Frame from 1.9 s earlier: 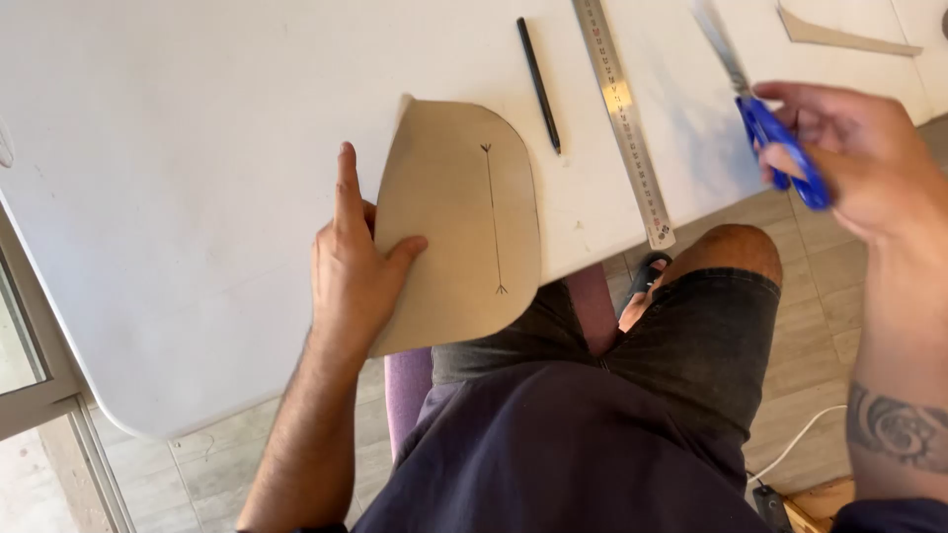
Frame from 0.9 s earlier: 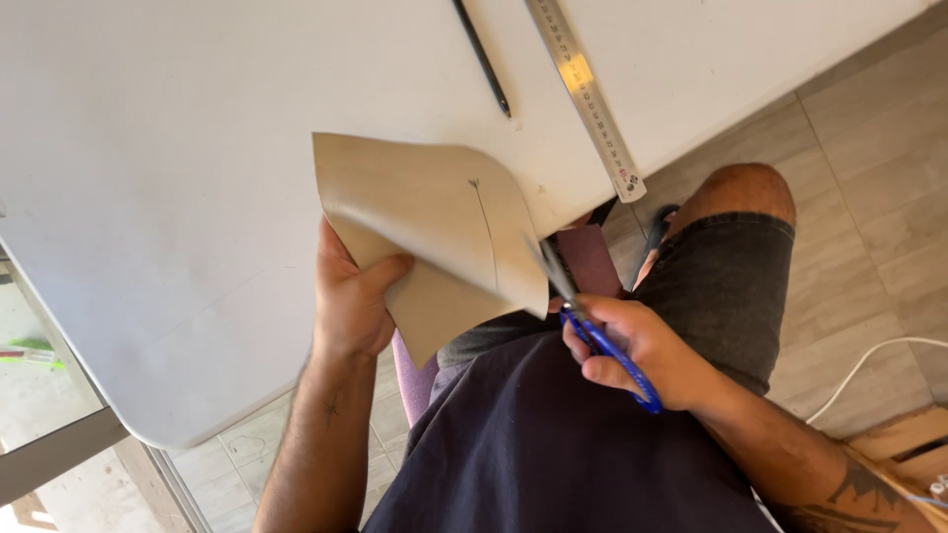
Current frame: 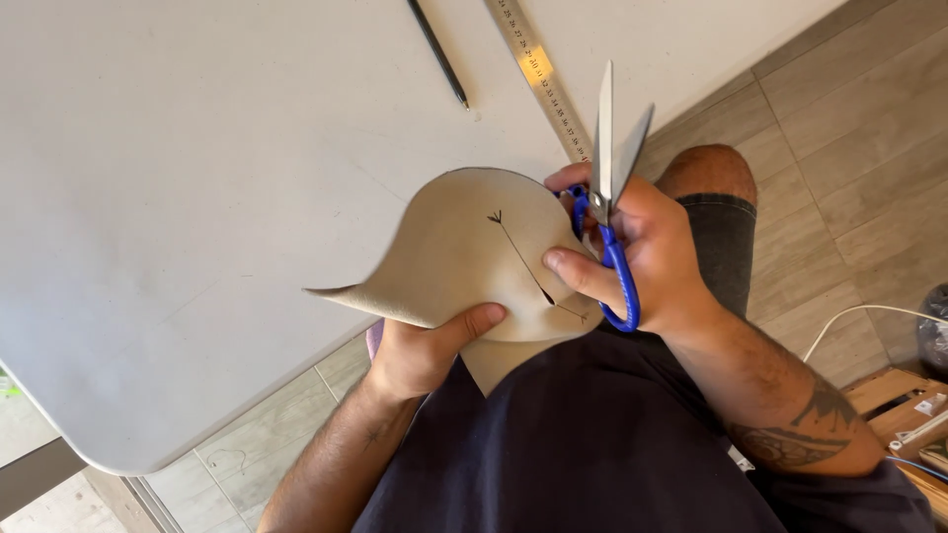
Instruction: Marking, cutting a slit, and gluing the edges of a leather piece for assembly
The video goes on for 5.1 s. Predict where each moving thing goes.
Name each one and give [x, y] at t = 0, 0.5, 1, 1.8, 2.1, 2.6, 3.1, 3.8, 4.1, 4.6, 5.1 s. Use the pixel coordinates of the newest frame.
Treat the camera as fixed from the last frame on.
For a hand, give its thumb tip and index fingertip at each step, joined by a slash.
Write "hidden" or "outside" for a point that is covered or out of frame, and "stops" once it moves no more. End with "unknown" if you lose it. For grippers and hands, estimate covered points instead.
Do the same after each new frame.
beige leather piece: [467, 266] [427, 237] [435, 235] [454, 232] [452, 232] [460, 228] [469, 216] [477, 217] [483, 216] stops
blue-handled scissors: [603, 210] [647, 236] [557, 314] [551, 312] [539, 306] [541, 306] [537, 304] [532, 304] [534, 304] stops
left hand: [509, 319]/[485, 266] [458, 279]/[422, 223] [448, 271]/[410, 217] [448, 270]/[423, 210] [455, 272]/[421, 211] [458, 265]/[423, 209] [480, 262]/[415, 202] [497, 265]/[416, 196] [497, 266]/[428, 189] stops
right hand: [553, 257]/[558, 184] [587, 277]/[580, 213] [557, 357]/[531, 317] [539, 345]/[520, 305] [525, 336]/[511, 310] [524, 324]/[518, 310] [522, 335]/[528, 328] [517, 329]/[532, 333] [517, 327]/[530, 333] [522, 323]/[524, 321] [522, 320]/[524, 321]

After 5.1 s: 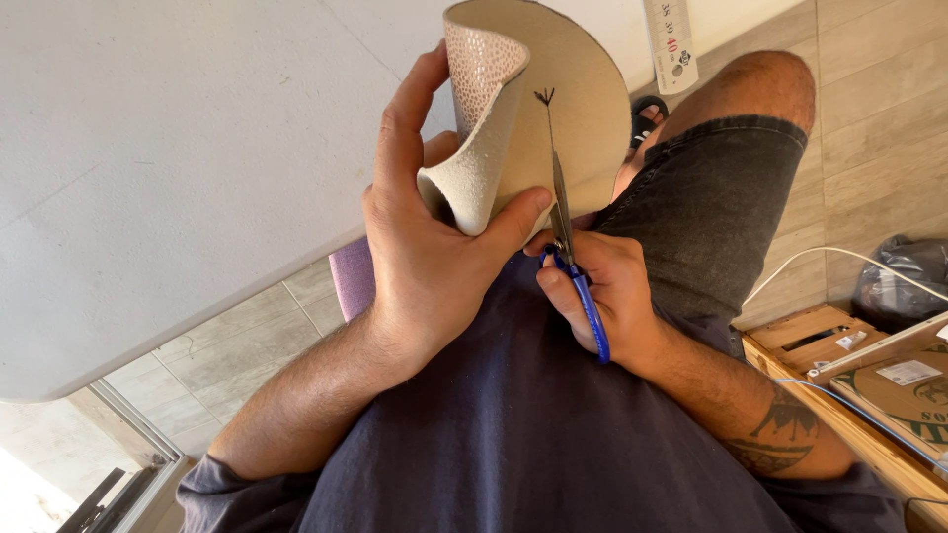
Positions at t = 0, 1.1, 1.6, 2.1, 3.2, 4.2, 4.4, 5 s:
beige leather piece: [529, 113] [520, 119] [534, 123] [540, 129] [538, 131] [474, 148] [485, 160] [489, 161]
blue-handled scissors: [569, 252] [570, 251] [571, 249] [574, 252] [578, 248] [589, 268] [597, 260] [609, 250]
left hand: [537, 194]/[440, 57] [527, 182]/[436, 62] [529, 189]/[447, 80] [534, 193]/[452, 90] [541, 195]/[459, 96] [495, 197]/[448, 158] [509, 214]/[436, 111] [518, 227]/[477, 156]
right hand: [546, 270]/[539, 265] [546, 265]/[534, 261] [548, 261]/[551, 282] [551, 256]/[560, 290] [555, 254]/[548, 279] [576, 300]/[554, 284] [581, 290]/[558, 276] [594, 277]/[572, 276]

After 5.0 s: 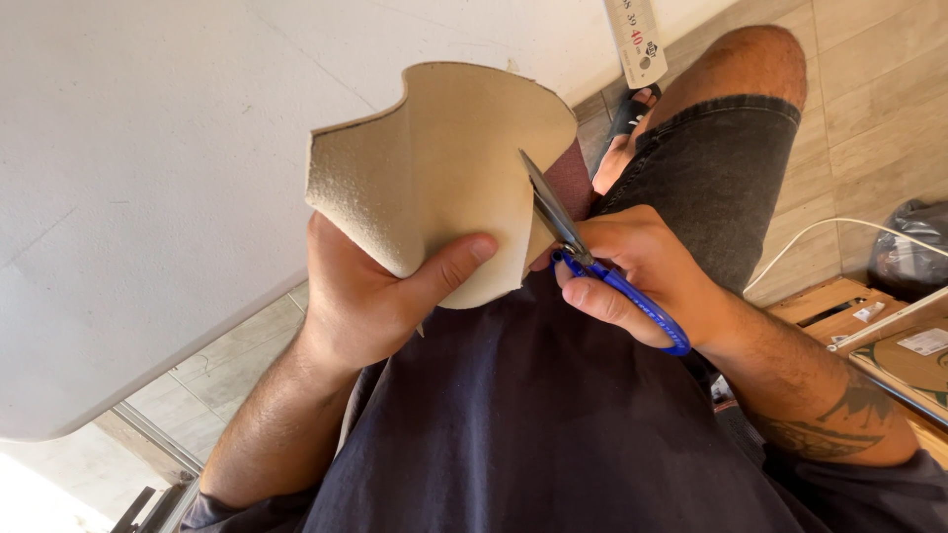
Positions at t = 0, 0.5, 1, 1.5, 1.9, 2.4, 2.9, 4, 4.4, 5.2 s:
beige leather piece: [449, 175] [460, 174] [462, 174] [463, 175] [460, 175] [458, 179] [436, 196] [491, 177] [498, 198] [483, 210]
blue-handled scissors: [581, 255] [577, 257] [574, 253] [573, 255] [571, 256] [571, 258] [565, 258] stops
left hand: [484, 240]/[438, 170] [478, 234]/[409, 124] [483, 233]/[414, 123] [484, 235]/[417, 129] [483, 234]/[413, 129] [481, 236]/[412, 132] [411, 216]/[364, 66] [474, 156]/[458, 165] [493, 159]/[470, 147] [504, 177]/[448, 151]
right hand: [565, 285]/[549, 282] [557, 281]/[542, 270] [554, 279]/[537, 270] [553, 280]/[541, 271] [553, 278]/[542, 274] [551, 282]/[539, 272] [542, 273]/[551, 276] [539, 282]/[523, 270] [538, 276]/[526, 262] [536, 274]/[532, 262]

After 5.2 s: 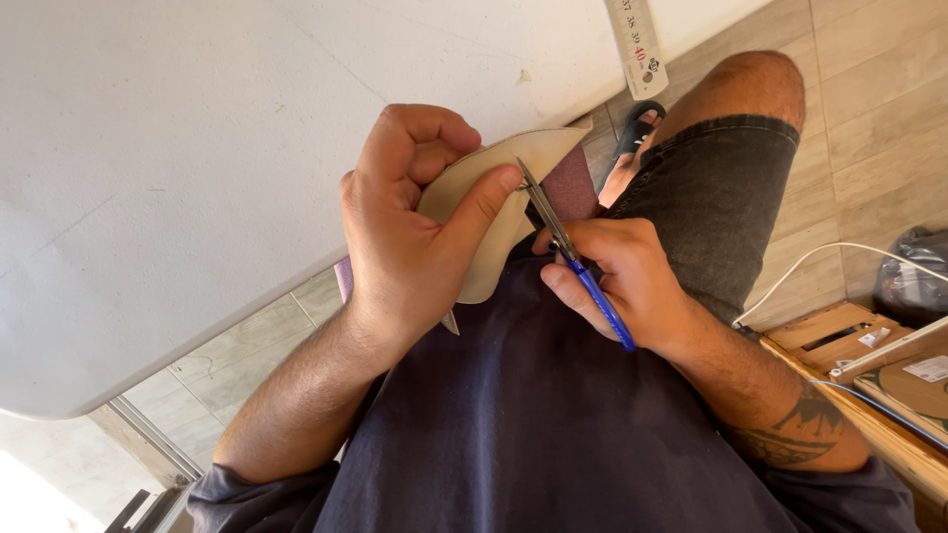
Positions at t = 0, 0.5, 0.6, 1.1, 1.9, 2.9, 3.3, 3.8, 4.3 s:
beige leather piece: [496, 200] [491, 209] [491, 209] [489, 209] [463, 173] [351, 106] [403, 99] [428, 93] [423, 98]
blue-handled scissors: [567, 252] [566, 256] [566, 256] [565, 257] [600, 277] [582, 274] [545, 291] [495, 288] [524, 284]
left hand: [517, 171]/[466, 145] [517, 173]/[459, 156] [518, 174]/[459, 156] [516, 177]/[455, 158] [394, 127]/[351, 76] [265, 156]/[166, 74] [331, 177]/[293, 131] [352, 190]/[306, 161] [375, 186]/[319, 116]
right hand: [543, 267]/[539, 258] [542, 268]/[543, 271] [542, 268]/[543, 271] [541, 267]/[544, 272] [580, 296]/[572, 281] [562, 296]/[549, 288] [527, 315]/[511, 304] [479, 320]/[467, 310] [522, 342]/[464, 288]

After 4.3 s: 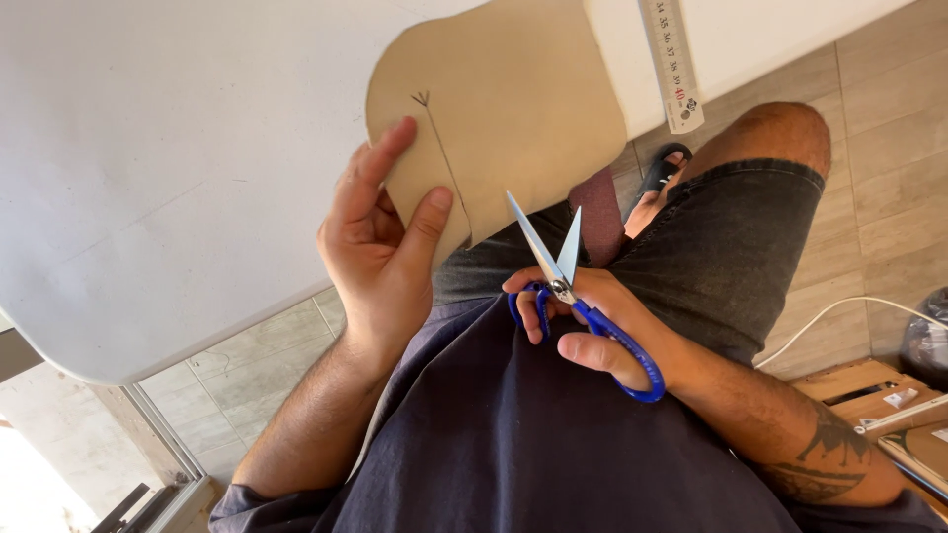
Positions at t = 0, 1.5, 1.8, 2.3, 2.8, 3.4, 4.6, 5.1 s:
beige leather piece: [496, 118] [484, 108] [480, 113] [433, 75] stops
blue-handled scissors: [563, 290] [592, 325] [649, 427] [600, 315] [592, 286] [589, 307] [625, 251] [678, 276]
left hand: [441, 191]/[403, 127] [433, 186]/[370, 116] [415, 176]/[349, 101] [566, 300]/[468, 145] [628, 240]/[575, 34] [567, 296]/[485, 99] [522, 297]/[525, 251] [532, 308]/[547, 298]
right hand: [559, 341]/[505, 291] [636, 399]/[498, 301] [560, 413]/[538, 430] [706, 518]/[480, 387] outside/[463, 395] [662, 405]/[478, 241] [668, 317]/[544, 234] [698, 385]/[572, 253]

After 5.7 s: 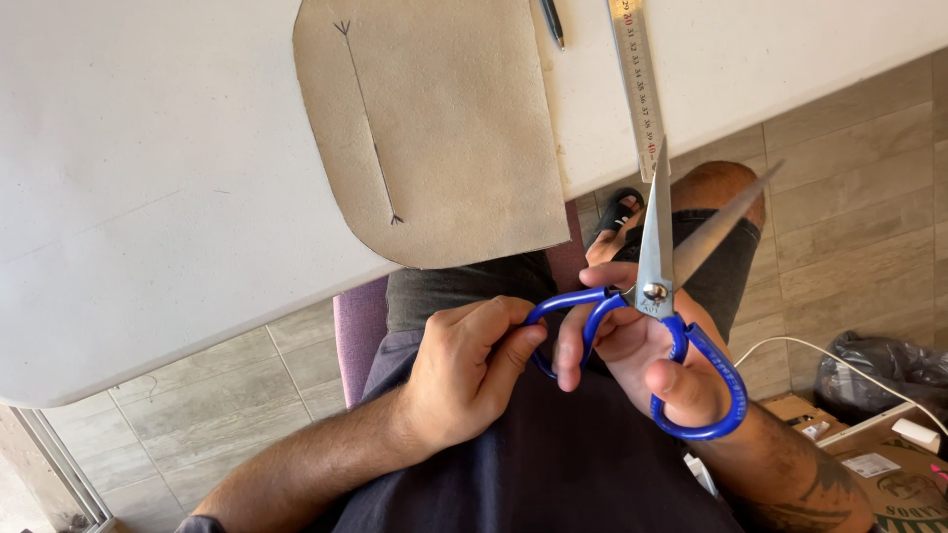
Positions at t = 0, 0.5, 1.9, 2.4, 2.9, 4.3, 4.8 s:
beige leather piece: [432, 118] [432, 118] [432, 118] [432, 118] [432, 118] [445, 151] [448, 162]
blue-handled scissors: [655, 295] [633, 289] [837, 165] [834, 173] [830, 183] [544, 296] [512, 305]
left hand: [538, 330]/[536, 329] [566, 374]/[552, 364] [372, 186]/[305, 143] [371, 187]/[303, 144] [360, 167]/[286, 119] [366, 156]/[275, 41] [372, 206]/[355, 131]
right hand: [658, 381]/[582, 279] [603, 376]/[569, 296] [819, 189]/[772, 202] unknown

